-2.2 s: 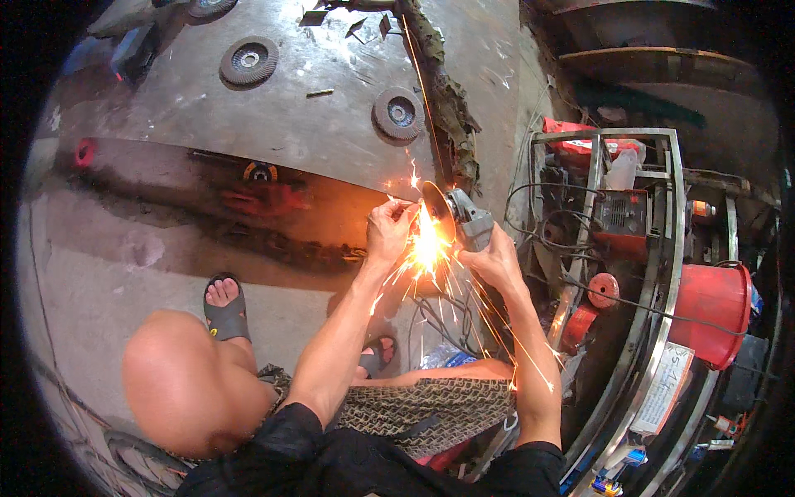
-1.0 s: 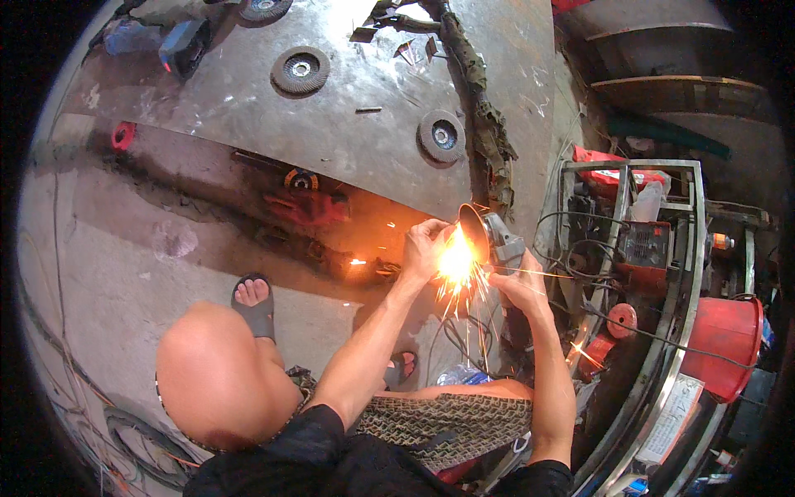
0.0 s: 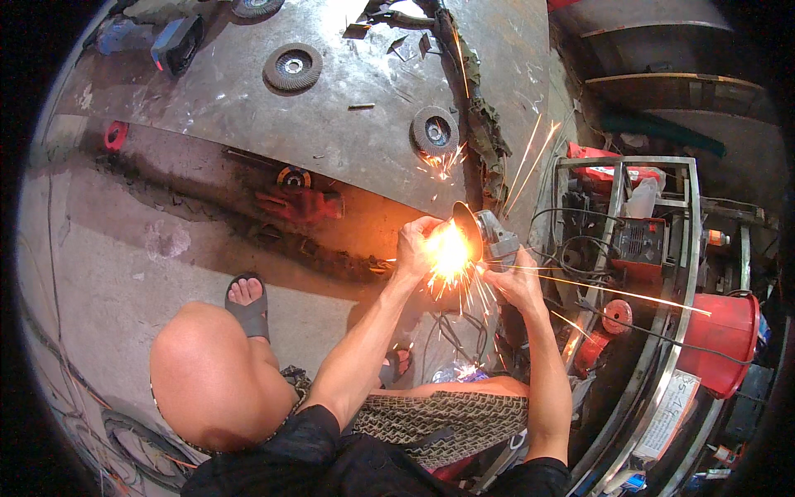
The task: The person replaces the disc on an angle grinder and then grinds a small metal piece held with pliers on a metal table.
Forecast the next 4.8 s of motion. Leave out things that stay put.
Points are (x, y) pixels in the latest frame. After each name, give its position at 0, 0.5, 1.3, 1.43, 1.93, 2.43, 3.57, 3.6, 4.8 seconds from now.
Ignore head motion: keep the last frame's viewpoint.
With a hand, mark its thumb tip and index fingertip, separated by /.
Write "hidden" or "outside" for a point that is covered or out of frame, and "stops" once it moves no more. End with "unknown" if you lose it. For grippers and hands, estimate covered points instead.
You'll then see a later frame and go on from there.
angle grinder with green disc: (501, 248) (501, 248) (536, 271) (538, 272) (540, 276) (542, 260) (503, 216) (502, 214) (515, 219)
left hand: (448, 225)/(446, 228) (448, 225)/(445, 227) (429, 195)/(425, 187) (422, 192)/(419, 183) (422, 137)/(416, 126) (500, 269)/(494, 237) (478, 307)/(455, 290) (483, 302)/(462, 286) (393, 24)/(392, 23)
right hand: (482, 270)/(499, 248) (485, 271)/(501, 251) (515, 265)/(526, 259) (514, 266)/(525, 260) (518, 267)/(527, 262) (532, 245)/(526, 246) (478, 223)/(495, 219) (478, 220)/(495, 217) (492, 254)/(510, 244)

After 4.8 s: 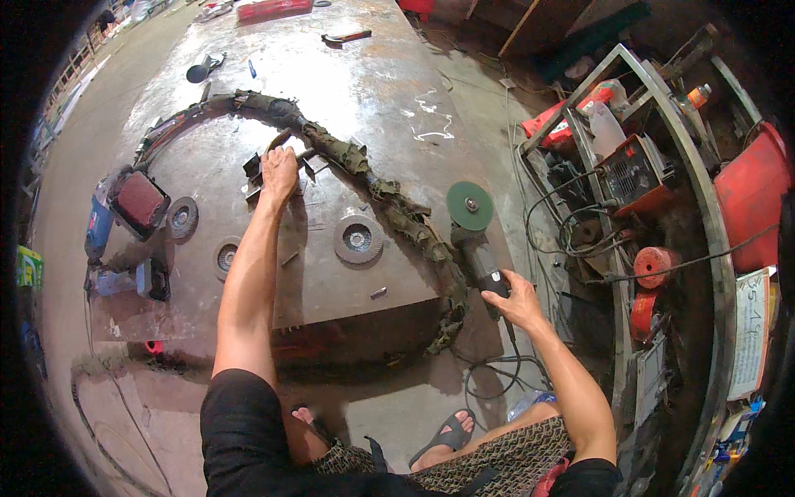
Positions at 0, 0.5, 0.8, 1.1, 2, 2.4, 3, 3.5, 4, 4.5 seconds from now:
metal pliers: (271, 154) (263, 136) (283, 148) (308, 168) (315, 172) (326, 195) (383, 278) (391, 297) (354, 308) (410, 314)
left hand: (288, 158)/(288, 156) (264, 140)/(260, 133) (282, 148)/(279, 137) (302, 167)/(298, 158) (315, 170)/(305, 164) (321, 193)/(315, 183) (376, 272)/(376, 259) (366, 288)/(374, 274) (355, 283)/(369, 288) (401, 278)/(419, 275)
right hand: (483, 295)/(502, 271) (480, 290)/(497, 268) (484, 301)/(498, 255) (499, 319)/(499, 258) (496, 319)/(502, 261) (493, 323)/(502, 261) (484, 318)/(505, 262) (484, 310)/(508, 263) (485, 304)/(507, 261) (471, 285)/(431, 302)

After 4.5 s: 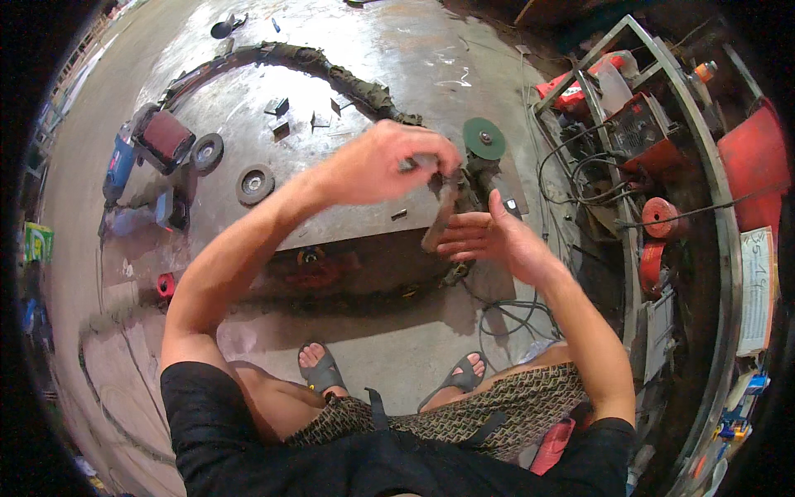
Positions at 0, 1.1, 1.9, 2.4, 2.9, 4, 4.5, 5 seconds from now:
metal pliers: (442, 199) (507, 229) (471, 217) (417, 248) (409, 249) (405, 246) (422, 242) (440, 225)
small metal rod piece: (399, 215) (399, 215) (399, 215) (399, 215) (403, 214) (401, 223) (419, 213) (438, 184)
left hand: (434, 169)/(450, 167) (473, 252)/(449, 250) (433, 252)/(412, 257) (383, 216)/(376, 208) (392, 219)/(387, 214) (381, 229)/(374, 224) (398, 275)/(377, 266) (458, 270)/(462, 232)
right hand: (496, 191)/(456, 217) (514, 220)/(490, 209) (454, 251)/(446, 235) (411, 262)/(404, 266) (397, 262)/(396, 271) (396, 261)/(403, 268) (418, 261)/(435, 249) (428, 260)/(470, 219)

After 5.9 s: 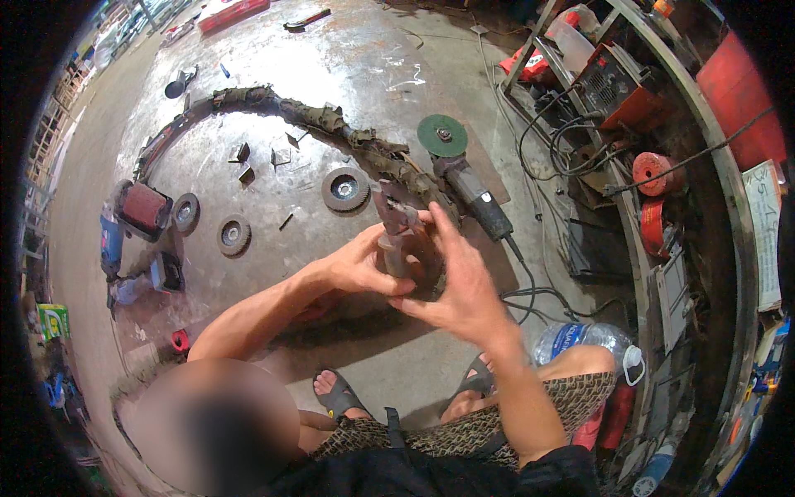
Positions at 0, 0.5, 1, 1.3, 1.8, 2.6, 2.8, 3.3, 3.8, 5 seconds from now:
angle grinder with green disc: (470, 186) (470, 186) (465, 190) (464, 188) (556, 124) (578, 183) (587, 190) (590, 184) (583, 175) (523, 171)
metal pliers: (397, 227) (420, 215) (423, 226) (423, 230) (431, 184) (466, 166) (471, 176) (421, 161) (377, 136) (358, 250)
small metal rod piece: (379, 188) (422, 153) (427, 155) (435, 161) (447, 152) (483, 142) hidden hidden hidden hidden
left hand: (412, 286)/(435, 225) (398, 283)/(458, 274) (382, 302)/(451, 311) (379, 290)/(451, 320) (467, 246)/(458, 229) (499, 236)/(500, 206) (500, 243)/(501, 195) (471, 232)/(469, 178) (393, 185)/(390, 175) (373, 259)/(377, 257)
right hand: (405, 295)/(445, 203) (500, 201)/(521, 198) (453, 204)/(472, 207) (449, 190)/(453, 198) (541, 128)/(522, 138) (559, 146)/(541, 155) (558, 142)/(537, 153) (542, 135)/(525, 144) (530, 136)/(516, 146) (463, 161)/(470, 159)

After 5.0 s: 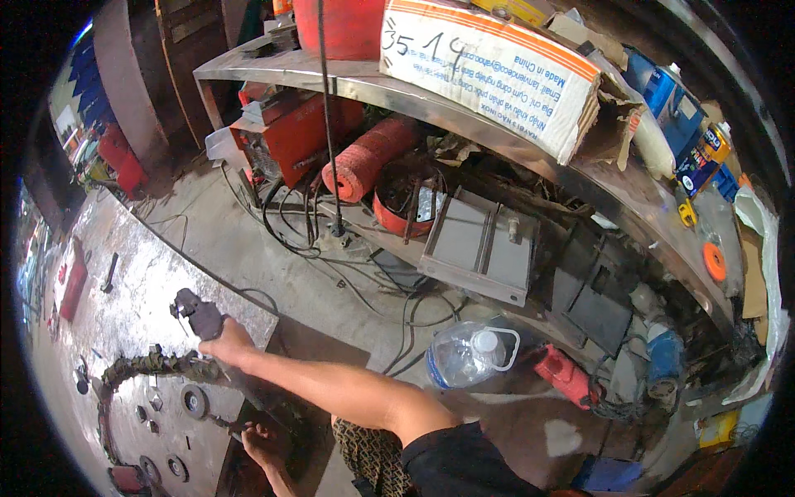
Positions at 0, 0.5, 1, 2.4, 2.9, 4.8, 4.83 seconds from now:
angle grinder with green disc: (217, 335) (220, 339) (252, 321) (275, 356) stops
metal pliers: (234, 427) (237, 436) (249, 417) (279, 384) (278, 386) (272, 391) (273, 391)
left hand: (247, 426)/(249, 422) (256, 440)/(250, 433) (271, 424)/(263, 416) (294, 386)/(289, 390) (293, 385)/(286, 391) (273, 393)/(285, 391) (273, 394)/(286, 391)
right hand: (205, 348)/(221, 329) (204, 356)/(223, 335) (236, 346)/(243, 333) (284, 377)/(283, 354) stops

